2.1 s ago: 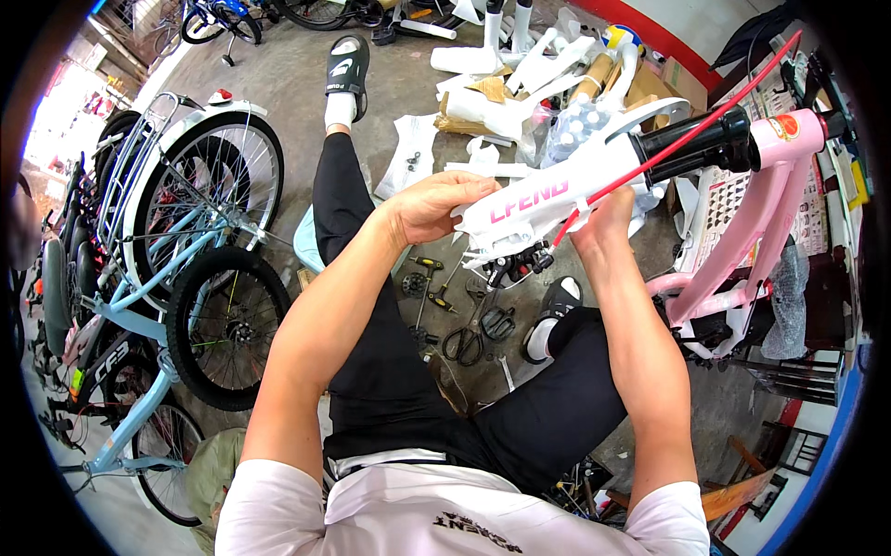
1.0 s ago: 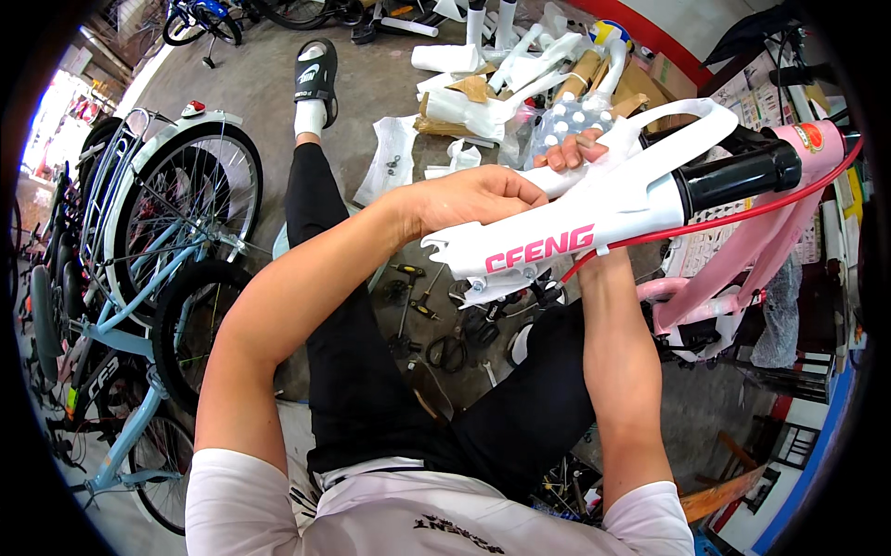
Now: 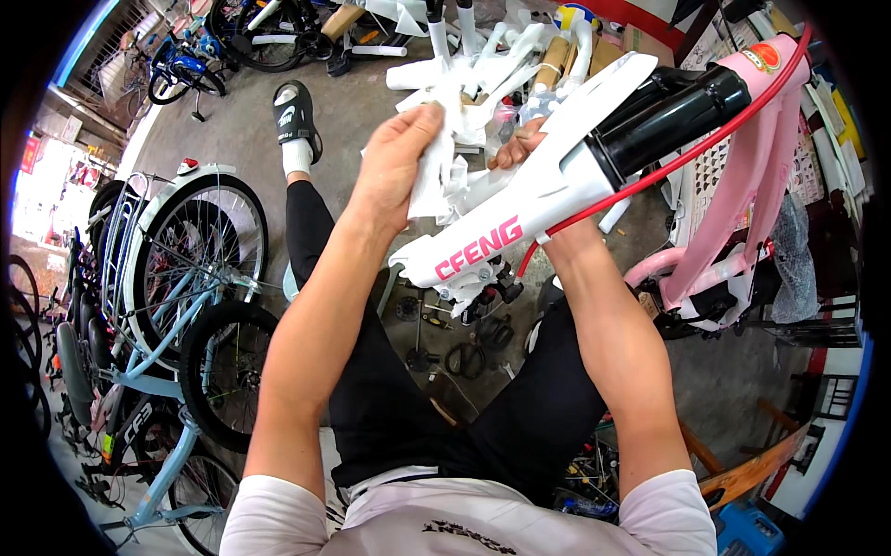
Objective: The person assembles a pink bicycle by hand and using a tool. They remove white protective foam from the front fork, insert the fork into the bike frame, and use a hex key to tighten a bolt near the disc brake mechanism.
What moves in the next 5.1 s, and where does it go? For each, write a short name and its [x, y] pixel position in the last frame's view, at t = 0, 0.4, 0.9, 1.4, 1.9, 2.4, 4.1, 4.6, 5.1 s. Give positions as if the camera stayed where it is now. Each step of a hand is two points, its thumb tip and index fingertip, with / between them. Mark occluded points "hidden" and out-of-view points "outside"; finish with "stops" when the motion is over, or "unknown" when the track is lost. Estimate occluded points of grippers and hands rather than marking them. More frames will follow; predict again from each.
pink bicycle frame with white fork: [668, 128] [653, 114] [651, 99] [650, 95] [642, 105] [693, 178] [647, 96] [650, 97] [658, 90]
white foam wrap: [439, 167] [370, 270] [422, 281] [385, 309] [308, 294] [451, 120] [440, 123] stops
small white foam scrap: hidden hidden hidden hidden hidden hidden [389, 275] [404, 105] hidden
left hand: [437, 110]/[458, 121] [349, 274]/[322, 244] [426, 279]/[410, 258] [418, 274]/[412, 271] [335, 258]/[331, 254] [464, 139]/[457, 136] [370, 276]/[366, 272] [412, 109]/[405, 100] [421, 181]/[433, 200]
right hand: [526, 129]/[534, 136] [541, 121]/[531, 121] [539, 140]/[528, 125] [527, 141]/[524, 144] [551, 141]/[529, 128] [557, 174]/[568, 182] [532, 137]/[519, 129] [536, 143]/[520, 127] [525, 139]/[512, 133]

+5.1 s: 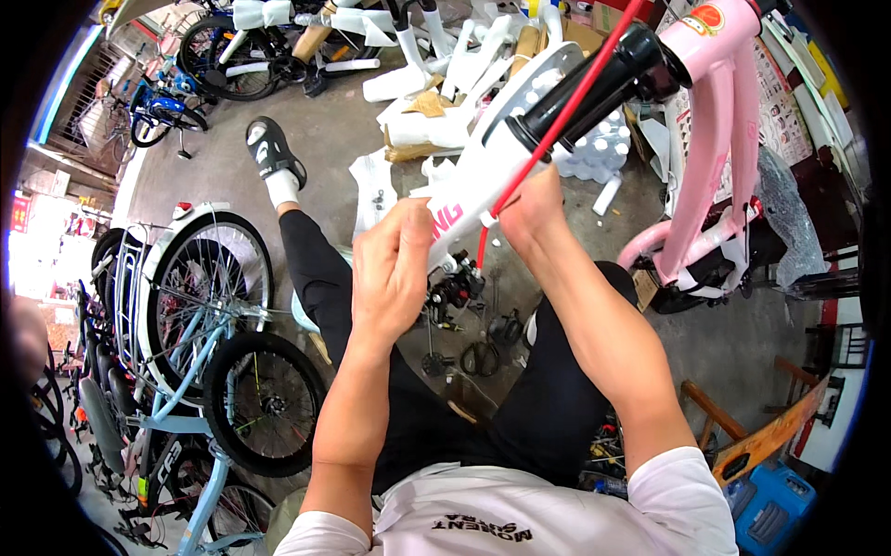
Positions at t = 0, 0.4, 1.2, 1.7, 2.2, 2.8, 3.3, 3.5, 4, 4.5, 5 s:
pink bicycle frame with white fork: [633, 76] [632, 76] [666, 90] [707, 80] [640, 117] [624, 179] [663, 99] [655, 109] [657, 92] stops
black and yellow T-handle hex key: [426, 297] [426, 297] [426, 297] [426, 297] [426, 297] [418, 296] [366, 235] [243, 301] [273, 281] [285, 288] [278, 276]
left hand: [410, 201]/[425, 215] [392, 171]/[413, 190] [408, 152]/[436, 188] [371, 151]/[398, 143] [449, 328]/[443, 329] [433, 312]/[424, 310] [382, 256]/[378, 255] [255, 304]/[262, 273] [271, 284]/[287, 258] [332, 267]/[324, 254] [295, 283]/[308, 236]
right hand: [508, 142]/[494, 137] [502, 141]/[503, 145] [535, 147]/[536, 152] [539, 142]/[537, 141] [584, 134]/[572, 127] [588, 144]/[585, 165] [576, 144]/[565, 132] [553, 153]/[553, 140] [543, 151]/[544, 150] stops

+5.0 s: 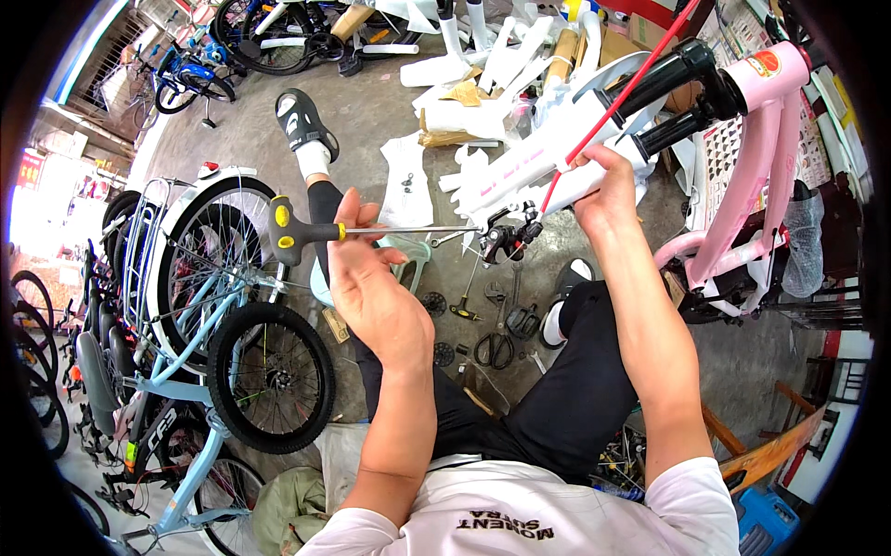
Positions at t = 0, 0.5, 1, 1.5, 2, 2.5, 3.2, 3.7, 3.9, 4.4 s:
black and yellow T-handle hex key: [324, 234] [326, 226] [327, 243] [330, 245] [323, 224] [325, 212] [330, 235] [340, 243] [332, 244] [332, 245]
left hand: [340, 244]/[354, 200] [311, 261]/[285, 215] [286, 297]/[262, 243] [267, 265]/[283, 210] [305, 283]/[251, 218] [252, 280]/[268, 200] [259, 282]/[292, 213] [267, 301]/[304, 226] [256, 291]/[298, 228] [260, 288]/[299, 238]

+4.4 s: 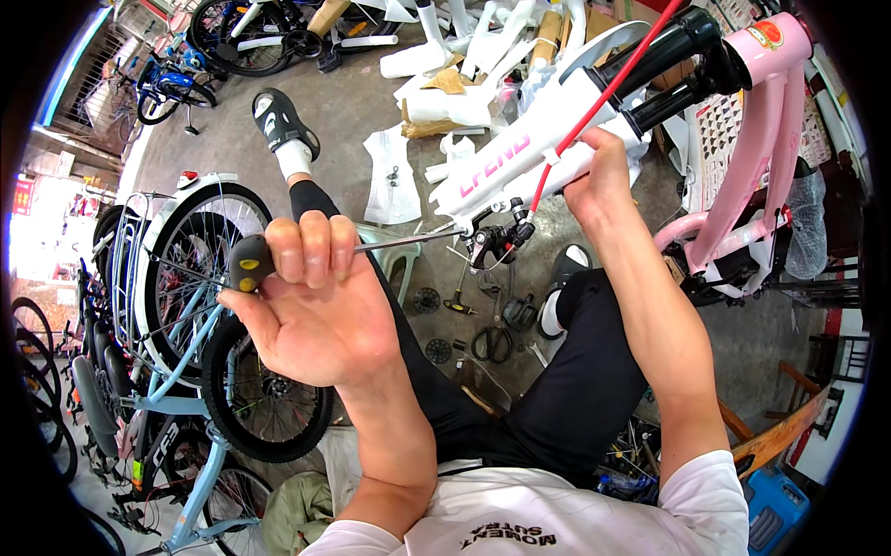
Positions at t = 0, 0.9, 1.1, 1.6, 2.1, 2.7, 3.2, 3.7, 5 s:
pink bicycle frame with white fork: [696, 72] [683, 73] [680, 68] [663, 55] [658, 52] [661, 54] [652, 53] stops
black and yellow T-handle hex key: [292, 257] [288, 277] [279, 265] [280, 226] [275, 216] [290, 156] [275, 155] [286, 226] [276, 158]
left hand: [225, 309]/[260, 251] [187, 267]/[226, 211] [182, 252]/[215, 195] [168, 245]/[236, 137] [221, 198]/[250, 136] [194, 220]/[208, 159] [234, 194]/[218, 155] [180, 206]/[267, 127] [250, 167]/[236, 127]
right hand: [572, 126]/[574, 129] [559, 135]/[561, 135] [553, 137]/[555, 138] [542, 128]/[543, 128] [539, 121]/[540, 121] [542, 121]/[543, 121] [538, 119]/[539, 119] stops

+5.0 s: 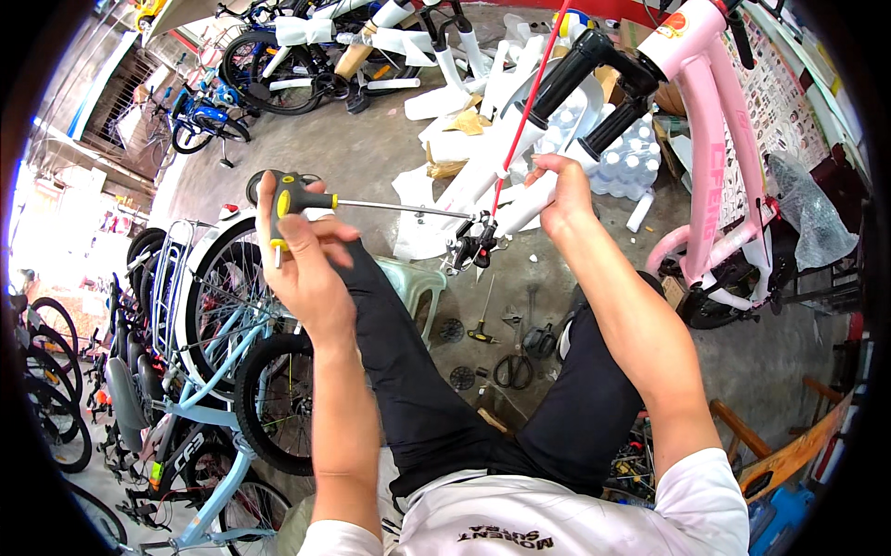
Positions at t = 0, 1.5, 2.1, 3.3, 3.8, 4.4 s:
black and yellow T-handle hex key: [317, 202] [325, 227] [326, 191] [314, 257] [430, 265] [435, 260]
left hand: [298, 208]/[284, 175] [263, 196]/[320, 179] [264, 231]/[291, 177] [301, 269]/[303, 244] [422, 261]/[436, 260] [421, 245]/[444, 251]

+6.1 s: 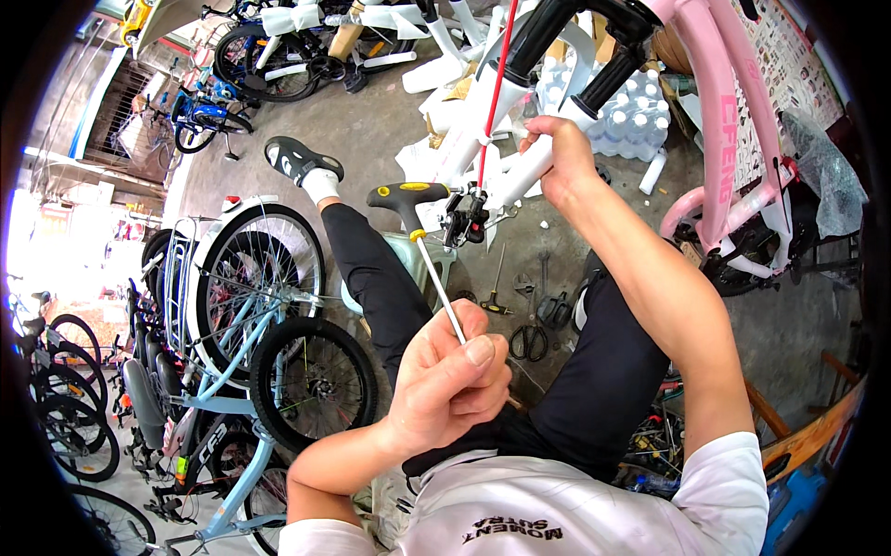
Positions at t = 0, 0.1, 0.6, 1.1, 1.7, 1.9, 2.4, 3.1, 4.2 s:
pink bicycle frame with white fork: [624, 35] [626, 33] [625, 34] [630, 37] [641, 17] [642, 13] [645, 7] [637, 8] [649, 10]
black and yellow T-handle hex key: [414, 225] [411, 227] [406, 229] [406, 225] [411, 219] [419, 209] [398, 241] [401, 237] [407, 240]
left hand: [481, 345]/[476, 342] [488, 350]/[467, 348] [463, 359]/[438, 348] [448, 352]/[423, 344] [428, 288]/[450, 286] [415, 222]/[448, 230] [401, 252]/[428, 255] [403, 247]/[435, 257] [438, 312]/[421, 311]
right hand: [530, 123]/[534, 124] [529, 123]/[533, 125] [530, 125]/[534, 124] [535, 122]/[538, 123] [545, 116]/[547, 115] [550, 116]/[553, 115] [554, 114]/[557, 113] [549, 114]/[555, 113] [557, 116]/[550, 105]

